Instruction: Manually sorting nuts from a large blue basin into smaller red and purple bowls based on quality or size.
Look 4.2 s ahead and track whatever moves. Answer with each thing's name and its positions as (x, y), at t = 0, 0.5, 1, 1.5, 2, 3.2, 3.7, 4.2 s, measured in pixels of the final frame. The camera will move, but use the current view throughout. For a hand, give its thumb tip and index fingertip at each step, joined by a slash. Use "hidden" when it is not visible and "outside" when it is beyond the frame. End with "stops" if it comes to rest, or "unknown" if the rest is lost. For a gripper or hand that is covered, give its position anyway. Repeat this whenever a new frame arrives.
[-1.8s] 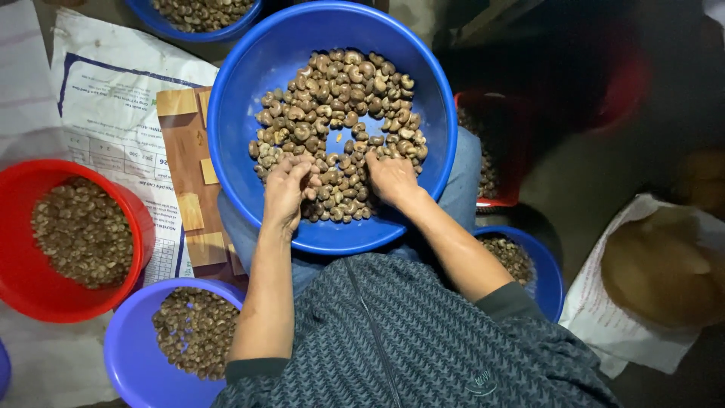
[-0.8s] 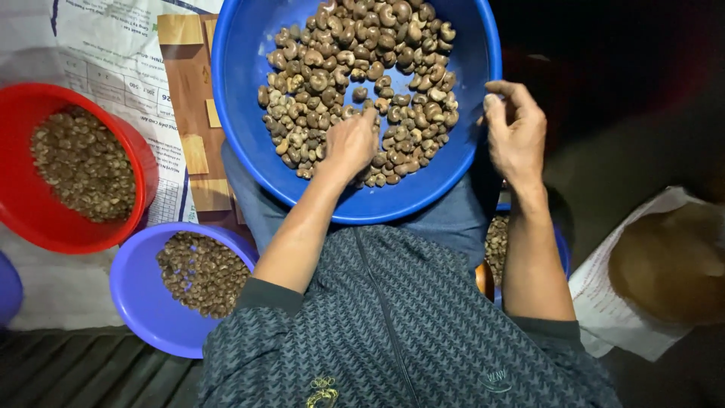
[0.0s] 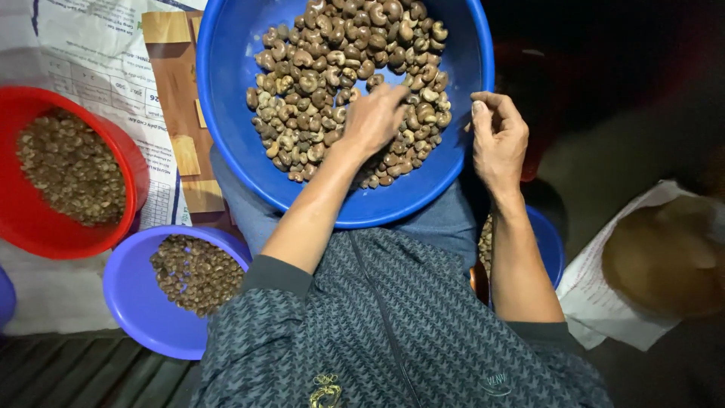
handful of raw cashew nuts: hidden hidden hidden (427, 92) (472, 97) (427, 117) (411, 129) (376, 148)
left hand: (402, 105)/(407, 94) (422, 97)/(420, 90) (341, 89)/(354, 96) (376, 110)/(377, 108) (414, 100)/(407, 108) (335, 118)/(345, 113) (336, 122)/(341, 121) (379, 125)/(379, 117)
right hand: (478, 104)/(471, 98) (478, 107)/(472, 100) (431, 91)/(435, 91) (417, 78)/(419, 74) (479, 52)/(464, 78) (423, 106)/(422, 111) (392, 126)/(394, 118) (374, 87)/(350, 126)

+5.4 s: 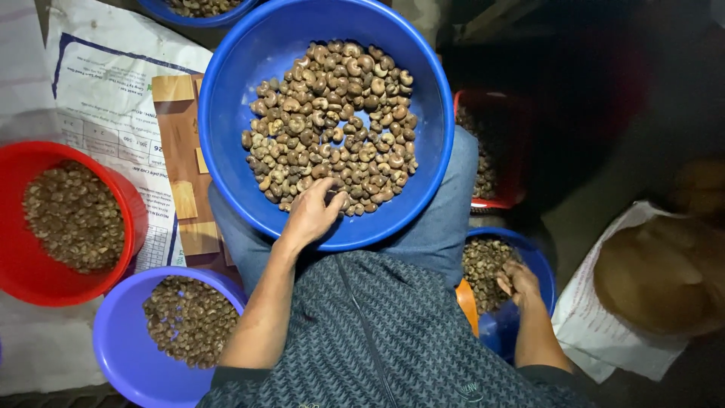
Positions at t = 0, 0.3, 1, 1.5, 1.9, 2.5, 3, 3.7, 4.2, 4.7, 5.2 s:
left hand: (340, 198)/(340, 189) (339, 199)/(336, 189) (409, 165)/(412, 154) (386, 152)/(382, 143) (317, 144)/(326, 147) (338, 178)/(348, 168) (355, 177)/(357, 171) (377, 167)/(378, 165) (327, 147)/(339, 146) (355, 157)/(363, 153) (360, 165)/(363, 162)
right hand: (505, 262)/(508, 260) (508, 267)/(510, 264) (483, 192)/(489, 174) (470, 174)/(474, 157) (400, 142)/(393, 136) (369, 124)/(370, 121) (389, 98)/(383, 121) (442, 112)/(438, 114) (404, 163)/(403, 162) (391, 134)/(389, 123) (391, 129)/(393, 120)

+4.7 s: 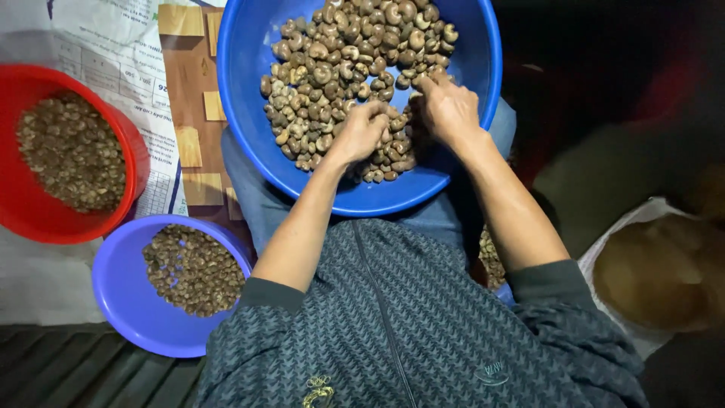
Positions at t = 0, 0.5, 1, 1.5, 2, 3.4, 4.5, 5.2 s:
handful of raw cashew nuts: hidden hidden (462, 107) (505, 110) (504, 114) hidden (484, 112) (437, 121)
left hand: (384, 119)/(393, 116) (389, 129)/(391, 126) (415, 123)/(409, 115) (390, 118)/(396, 106) (378, 98)/(380, 91) (368, 106)/(380, 100) (396, 109)/(398, 104) (360, 106)/(361, 107)
right hand: (424, 99)/(423, 86) (424, 94)/(427, 84) (460, 79)/(454, 79) (528, 67)/(499, 87) (515, 76)/(498, 89) (421, 86)/(429, 86) (476, 81)/(467, 75) (421, 111)/(424, 103)

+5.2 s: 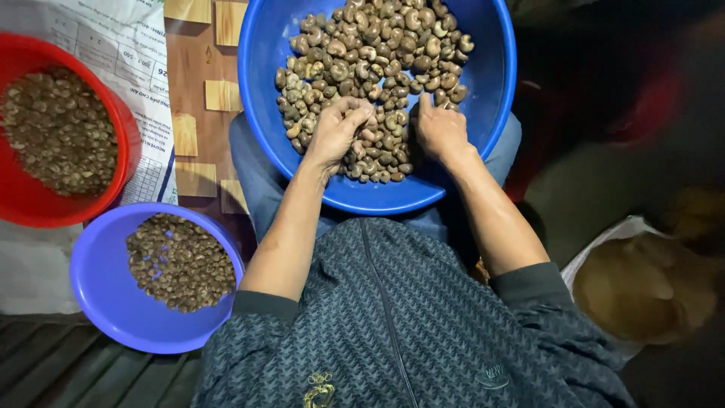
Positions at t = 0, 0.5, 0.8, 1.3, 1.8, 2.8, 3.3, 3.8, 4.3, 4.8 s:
handful of raw cashew nuts: (444, 129) (414, 133) (440, 111) (452, 106) (464, 101) (440, 120) (462, 114) (492, 106) (499, 119) (475, 122)
left hand: (367, 110)/(368, 110) (364, 102)/(363, 106) (367, 100)/(366, 112) (368, 109)/(368, 113) (369, 111)/(369, 103) (382, 119)/(385, 116) (377, 124)/(376, 125) (389, 134)/(389, 136) (392, 123)/(398, 119) (383, 124)/(381, 118)
right hand: (423, 118)/(427, 111) (402, 118)/(400, 119) (445, 69)/(432, 96) (419, 115)/(415, 98) (480, 78)/(460, 78) (423, 107)/(423, 106) (409, 114)/(410, 104) (503, 93)/(489, 86) (518, 79)/(497, 101) (471, 95)/(460, 93)

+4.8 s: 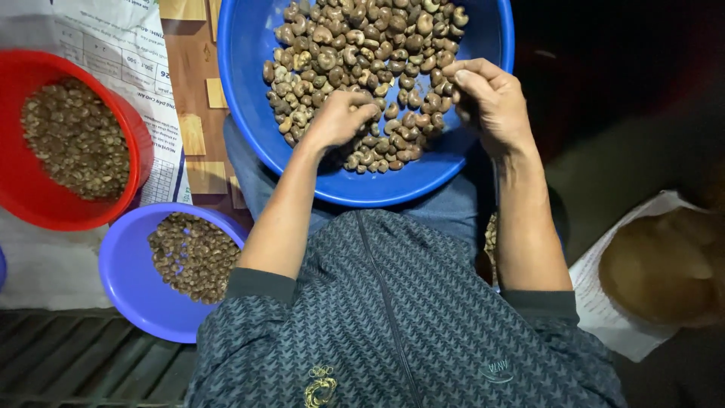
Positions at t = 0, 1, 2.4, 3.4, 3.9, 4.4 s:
handful of raw cashew nuts: (467, 102) (441, 90) (425, 110) (407, 118) (396, 114) (514, 101)
left hand: (376, 110)/(375, 104) (370, 130)/(373, 144) (378, 132)/(383, 128) (375, 93)/(367, 84) (400, 114)/(394, 95) (354, 110)/(353, 89)
right hand: (460, 73)/(449, 72) (426, 84)/(426, 81) (422, 78)/(419, 88) (412, 78)/(395, 99) (399, 81)/(382, 95) (547, 81)/(516, 73)

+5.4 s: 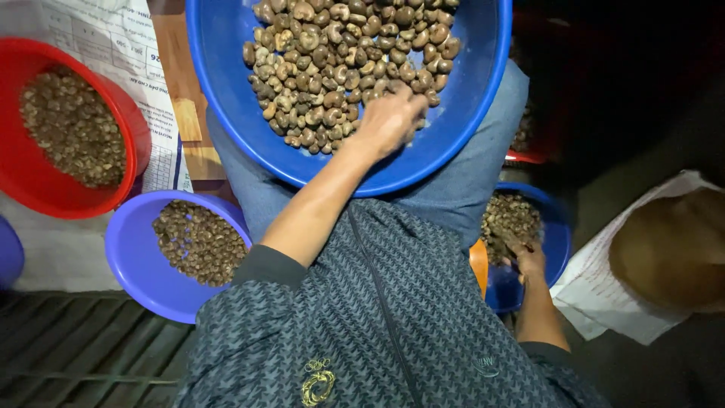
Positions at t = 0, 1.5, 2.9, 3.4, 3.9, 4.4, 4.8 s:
left hand: (416, 123)/(421, 111) (420, 111)/(418, 106) (403, 109)/(399, 114) (361, 100)/(367, 103) (362, 126)/(368, 133) (367, 124)/(388, 111) (374, 122)/(373, 123)
right hand: (510, 240)/(521, 238) (520, 151)/(526, 136) (445, 93)/(447, 84) (429, 107)/(426, 107) (499, 39)/(497, 17) (482, 65)/(482, 49) (464, 75)/(466, 58)

